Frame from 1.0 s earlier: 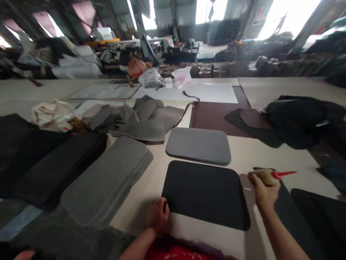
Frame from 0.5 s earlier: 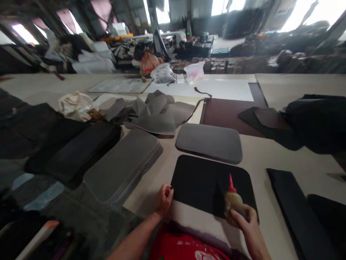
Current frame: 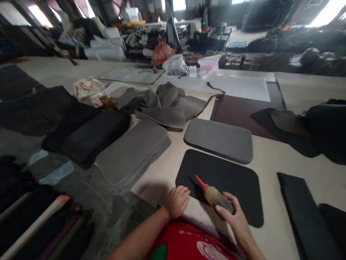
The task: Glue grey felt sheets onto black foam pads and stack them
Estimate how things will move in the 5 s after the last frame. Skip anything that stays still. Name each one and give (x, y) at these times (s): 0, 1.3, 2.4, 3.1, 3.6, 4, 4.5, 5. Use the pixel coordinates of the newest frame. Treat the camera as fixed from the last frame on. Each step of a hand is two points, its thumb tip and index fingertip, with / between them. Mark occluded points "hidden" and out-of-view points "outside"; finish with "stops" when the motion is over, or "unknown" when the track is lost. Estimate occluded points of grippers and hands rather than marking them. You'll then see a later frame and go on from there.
glue bottle with red nozzle: (215, 196) (192, 188) (198, 155) (248, 171) (277, 195) (286, 231) (262, 232) (207, 194)
right hand: (218, 205)/(222, 196) (197, 193)/(195, 190) (202, 159)/(200, 156) (246, 170)/(251, 172) (276, 195)/(279, 196) (286, 235)/(288, 232) (265, 239)/(265, 234) (213, 199)/(211, 196)

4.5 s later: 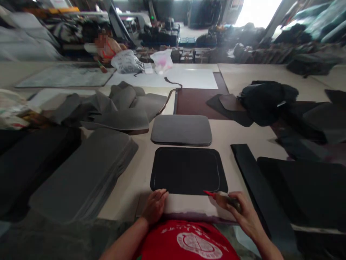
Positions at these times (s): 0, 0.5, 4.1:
glue bottle with red nozzle: (224, 199) (178, 187) (231, 144)
long black strip: (259, 192) (259, 192) (221, 192)
left hand: (161, 199)/(169, 193) (159, 201)/(164, 197) (198, 184)/(195, 193)
right hand: (228, 203)/(228, 198) (185, 189)/(182, 187) (199, 210)/(195, 212)

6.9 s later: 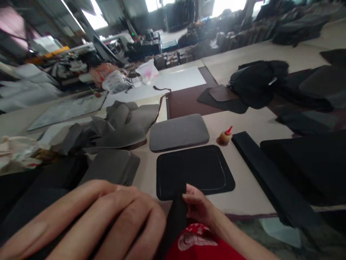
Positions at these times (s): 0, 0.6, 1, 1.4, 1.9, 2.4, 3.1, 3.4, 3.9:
long black strip: (175, 219) (193, 201) (193, 199) (190, 186) (190, 187) (191, 187) (191, 188) (191, 187) (196, 186)
right hand: (184, 198)/(178, 192) (238, 189)/(240, 195) (238, 186)/(241, 193) (232, 176)/(236, 183) (231, 179)/(234, 184) (230, 180)/(234, 185) (231, 180)/(234, 185) (231, 180)/(234, 185) (231, 180)/(237, 183)

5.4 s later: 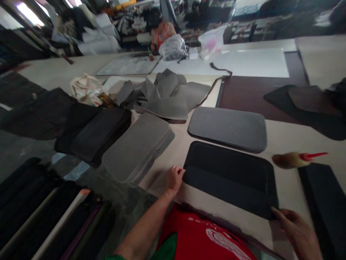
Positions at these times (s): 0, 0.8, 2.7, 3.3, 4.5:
glue bottle with red nozzle: (293, 160) (293, 160) hidden (210, 184) (198, 184)
left hand: (183, 170)/(183, 172) (182, 171)/(185, 168) (187, 180)/(190, 174) (182, 178)/(186, 170) (186, 181)/(186, 170)

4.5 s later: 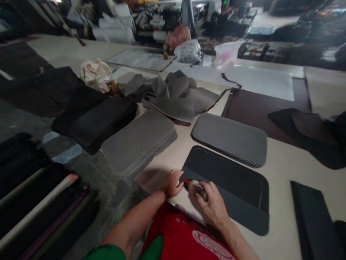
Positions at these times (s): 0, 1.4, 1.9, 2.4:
glue bottle with red nozzle: (196, 188) (193, 185) (220, 198) (272, 230)
right hand: (200, 194)/(198, 186) (197, 189)/(195, 187) (222, 201)/(221, 200) (272, 233)/(275, 238)

